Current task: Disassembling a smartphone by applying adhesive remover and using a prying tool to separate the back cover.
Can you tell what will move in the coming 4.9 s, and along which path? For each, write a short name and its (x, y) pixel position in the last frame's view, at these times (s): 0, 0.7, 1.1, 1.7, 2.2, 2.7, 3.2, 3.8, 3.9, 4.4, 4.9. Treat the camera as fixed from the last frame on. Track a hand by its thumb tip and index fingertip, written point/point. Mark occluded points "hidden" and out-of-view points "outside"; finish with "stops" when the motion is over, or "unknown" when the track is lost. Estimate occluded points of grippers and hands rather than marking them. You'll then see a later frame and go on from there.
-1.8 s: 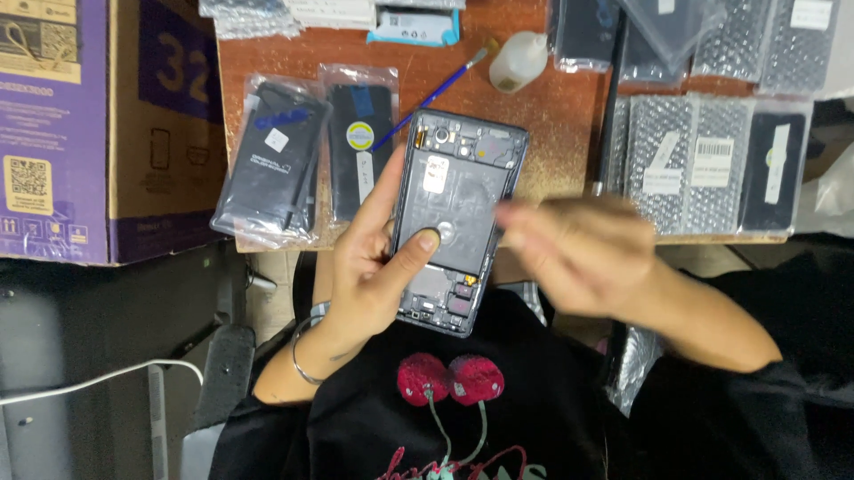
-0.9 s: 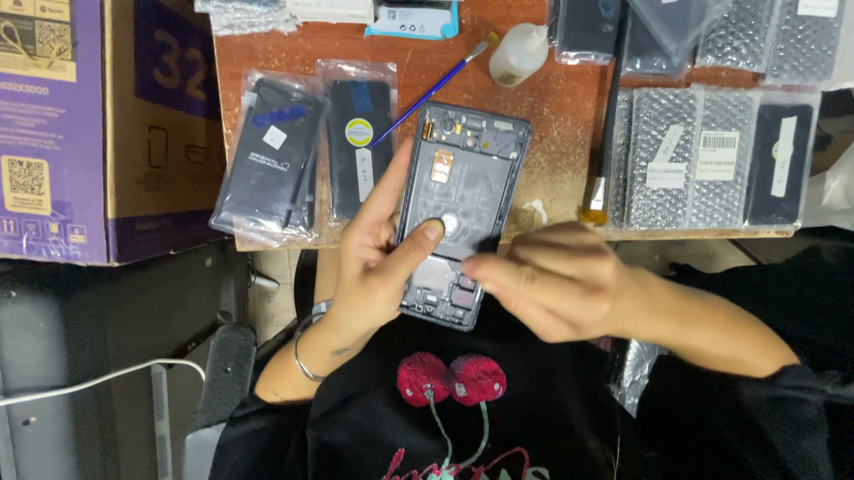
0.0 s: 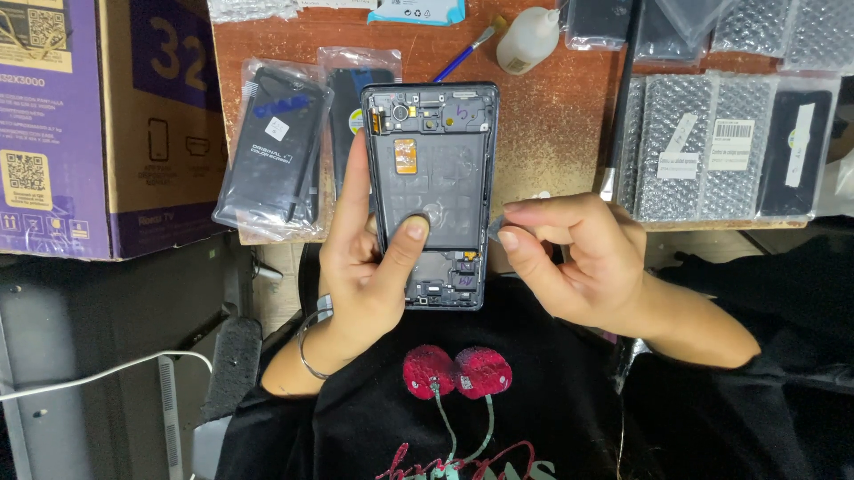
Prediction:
opened dark smartphone frame: (431, 195) (411, 192) (421, 197) (416, 193) (420, 198) (418, 208) (417, 199) (410, 187) (408, 186) (397, 186) (408, 186)
small thin metal prying pick: (495, 227) (480, 224) (487, 232) (481, 250) (506, 259) (487, 251) (483, 262) (482, 266) (483, 264) (479, 263) (479, 275)
left hand: (419, 223)/(358, 142) (406, 219)/(340, 148) (410, 223)/(352, 149) (406, 220)/(344, 148) (409, 228)/(345, 150) (409, 240)/(340, 164) (407, 227)/(345, 152) (400, 214)/(335, 145) (399, 217)/(332, 146) (392, 222)/(315, 156) (402, 218)/(335, 149)
right hand: (511, 237)/(522, 208) (490, 234)/(512, 215) (492, 242)/(511, 224) (488, 261)/(502, 248) (515, 269)/(533, 247) (494, 261)/(509, 247) (490, 270)/(498, 258) (492, 269)/(510, 262) (491, 268)/(512, 262) (489, 267)/(512, 262) (486, 277)/(499, 266)

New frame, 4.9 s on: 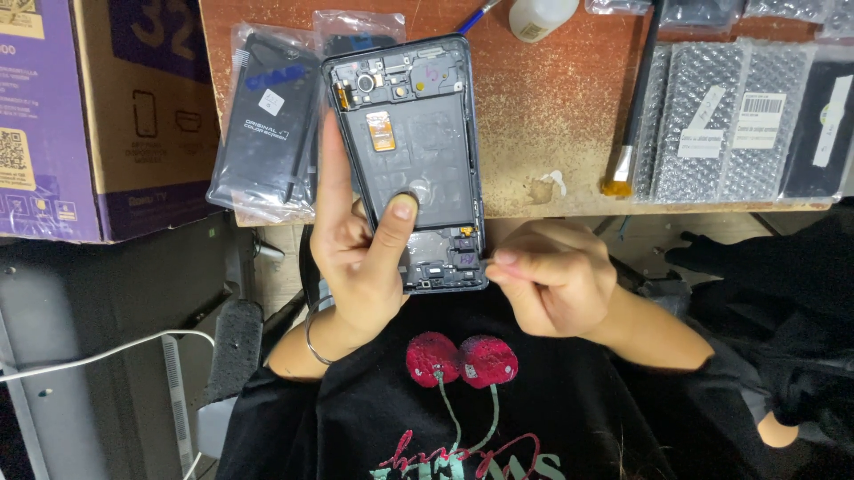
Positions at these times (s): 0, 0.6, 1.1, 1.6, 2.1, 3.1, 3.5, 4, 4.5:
opened dark smartphone frame: (412, 167) (420, 168) (446, 186) (440, 179) (435, 174) (424, 170) (440, 183) stops
small thin metal prying pick: (488, 263) (492, 273) (528, 211) (514, 220) (510, 220) (497, 244) (532, 222) (519, 229) (506, 243)
left hand: (406, 201)/(332, 124) (409, 193)/(343, 119) (427, 214)/(371, 121) (421, 208)/(364, 117) (418, 212)/(350, 126) (413, 204)/(342, 123) (424, 220)/(359, 129) (427, 217)/(361, 130) (422, 213)/(357, 127)
right hand: (496, 265)/(511, 253) (501, 274)/(510, 259) (541, 216)/(572, 190) (525, 226)/(552, 205) (526, 229)/(554, 205) (507, 246)/(522, 232) (546, 233)/(575, 209) (530, 235)/(557, 224) (516, 244)/(530, 234)

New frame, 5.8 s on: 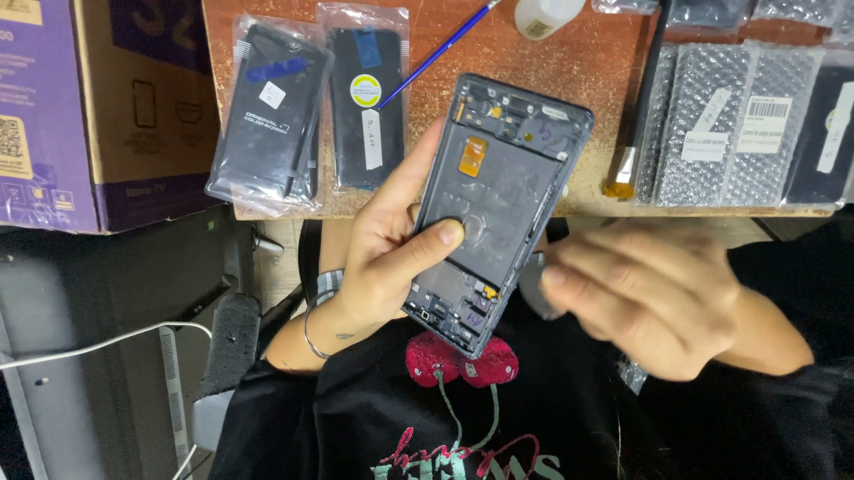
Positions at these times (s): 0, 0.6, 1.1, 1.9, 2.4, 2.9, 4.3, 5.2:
opened dark smartphone frame: (491, 213) (503, 225) (507, 235) (496, 222) (495, 220) (491, 223) (502, 230) (488, 228)
small thin metal prying pick: (538, 285) (552, 278) (547, 324) (550, 292) (561, 264) (572, 234) (550, 316) (571, 254)
left hand: (456, 226)/(437, 127) (467, 237)/(464, 136) (471, 242)/(473, 139) (461, 238)/(438, 138) (460, 241)/(429, 141) (458, 242)/(430, 141) (462, 248)/(435, 146) (454, 258)/(413, 161)
right hand: (548, 302)/(550, 273) (571, 302)/(567, 273) (578, 318)/(573, 312) (560, 286)/(572, 277) (569, 251)/(585, 249) (599, 217)/(599, 218) (565, 312)/(569, 298) (606, 248)/(601, 239)

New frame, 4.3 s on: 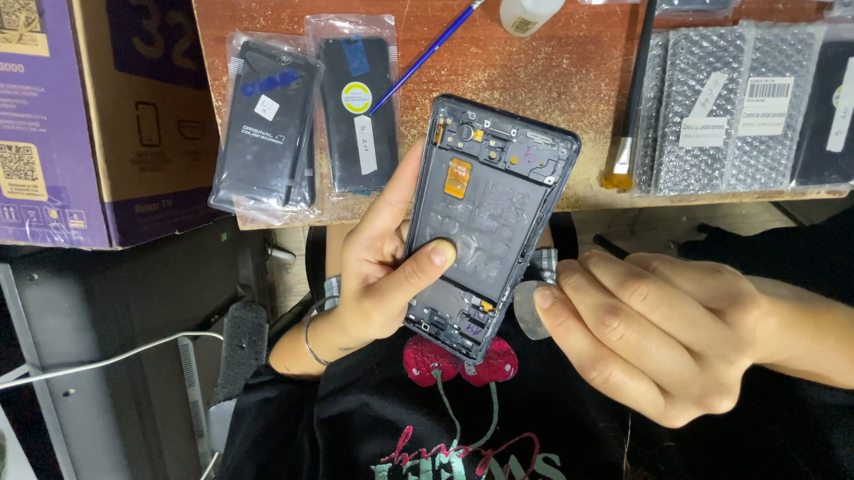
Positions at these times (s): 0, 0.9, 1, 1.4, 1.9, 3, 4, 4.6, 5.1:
opened dark smartphone frame: (487, 227) (475, 226) (471, 227) (472, 228) (471, 231) (485, 255) (479, 256) (502, 265) (463, 227)
small thin metal prying pick: (531, 309) (548, 247) (546, 241) (540, 263) (539, 267) (639, 215) (594, 231) (615, 235) (621, 169)
left hand: (446, 246)/(418, 147) (442, 256)/(397, 163) (440, 258)/(394, 166) (441, 255)/(398, 163) (440, 260)/(393, 169) (452, 279)/(425, 176) (449, 287)/(402, 224) (464, 296)/(437, 239) (433, 254)/(384, 171)
right hand: (546, 305)/(550, 291) (580, 239)/(578, 230) (595, 234)/(580, 221) (562, 257)/(568, 245) (567, 271)/(564, 252) (637, 204)/(653, 199) (580, 211)/(590, 209) (598, 221)/(598, 206) (622, 164)/(616, 157)

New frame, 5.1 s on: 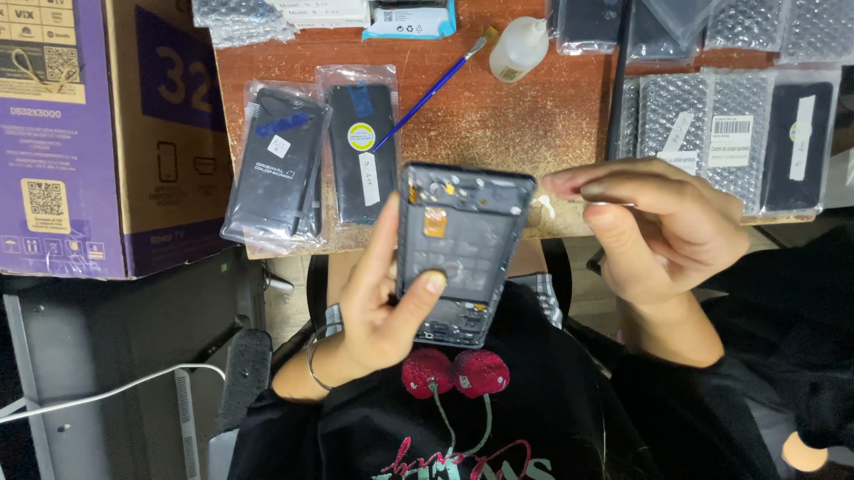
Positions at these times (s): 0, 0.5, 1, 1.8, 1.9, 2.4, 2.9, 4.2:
opened dark smartphone frame: (459, 253) (334, 201) (298, 209) (525, 201) (582, 196) (591, 160) (588, 175) (455, 263)
small thin metal prying pick: (594, 200) (608, 165) (587, 189) (596, 220) (596, 226) (594, 222) (648, 249) (587, 285)
left hand: (432, 279)/(386, 204) (327, 217)/(304, 172) (261, 219)/(277, 190) (519, 195)/(520, 171) (577, 188)/(579, 164) (592, 143)/(600, 138) (594, 180)/(601, 151) (482, 272)/(440, 251)
right hand: (594, 197)/(589, 190) (604, 167)/(615, 173) (580, 186)/(588, 188) (594, 219)/(597, 227) (591, 224)/(594, 235) (590, 224)/(594, 231) (644, 245)/(649, 249) (576, 285)/(595, 274)

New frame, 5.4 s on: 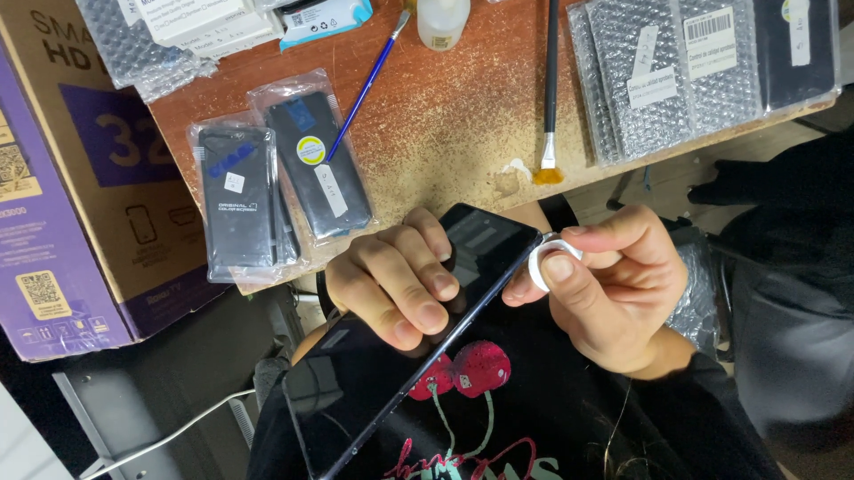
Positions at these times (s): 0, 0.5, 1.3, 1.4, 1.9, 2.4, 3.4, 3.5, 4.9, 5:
opened dark smartphone frame: (407, 340) (400, 340) (397, 334) (398, 333) (399, 341) (403, 337) (387, 273) (395, 272) (394, 255) (391, 254)
small thin metal prying pick: (548, 263) (538, 267) (552, 251) (548, 261) (540, 262) (543, 248) (529, 234) (520, 239) (537, 238) (561, 231)
left hand: (418, 336)/(405, 338) (418, 335)/(404, 334) (412, 321)/(398, 325) (411, 321)/(396, 326) (420, 326)/(408, 332) (411, 315)/(411, 324) (423, 263)/(392, 252) (431, 263)/(400, 249) (431, 250)/(397, 225) (426, 246)/(400, 216)
right hand: (555, 263)/(575, 244) (540, 267)/(559, 251) (563, 247)/(583, 233) (560, 258)/(581, 244) (550, 257)/(566, 247) (552, 244)/(572, 236) (540, 236)/(564, 234) (530, 241)/(556, 236) (548, 234)/(568, 231) (574, 230)/(599, 221)

